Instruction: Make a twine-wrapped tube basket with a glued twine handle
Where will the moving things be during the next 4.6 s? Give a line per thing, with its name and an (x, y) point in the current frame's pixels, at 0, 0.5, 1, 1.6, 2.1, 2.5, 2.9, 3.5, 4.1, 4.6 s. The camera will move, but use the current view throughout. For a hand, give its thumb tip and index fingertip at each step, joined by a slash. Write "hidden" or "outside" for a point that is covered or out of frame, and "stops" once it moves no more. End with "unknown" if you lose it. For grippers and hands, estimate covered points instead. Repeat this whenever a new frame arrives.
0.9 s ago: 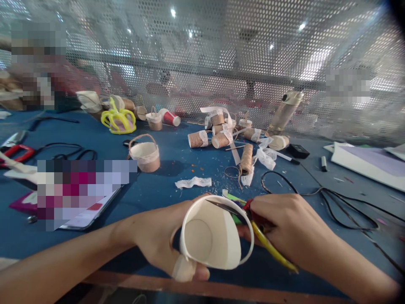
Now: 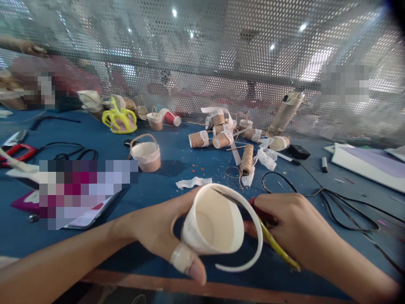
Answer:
white paper cup: (213, 220) (212, 225) (211, 237) (214, 218) (208, 227) (206, 236) (213, 219) (204, 233) (201, 250) hidden
yellow and red handled scissors: (261, 222) (259, 223) (260, 227) (264, 224) (263, 223) (262, 222) (259, 222) (260, 222) (254, 235) (260, 226)
left hand: (199, 303)/(233, 213) (206, 282)/(234, 243) (204, 290)/(216, 265) (207, 288)/(232, 215) (204, 279)/(222, 251) (194, 294)/(214, 263) (205, 293)/(225, 229) (196, 295)/(219, 256) outside/(202, 285) unknown
right hand: (242, 215)/(266, 228) (239, 218)/(264, 229) (238, 222)/(261, 231) (242, 214)/(264, 227) (234, 231)/(265, 229) (234, 243)/(260, 232) (236, 218)/(257, 227) (235, 237)/(263, 233) (231, 246)/(258, 241) (232, 231)/(258, 239)

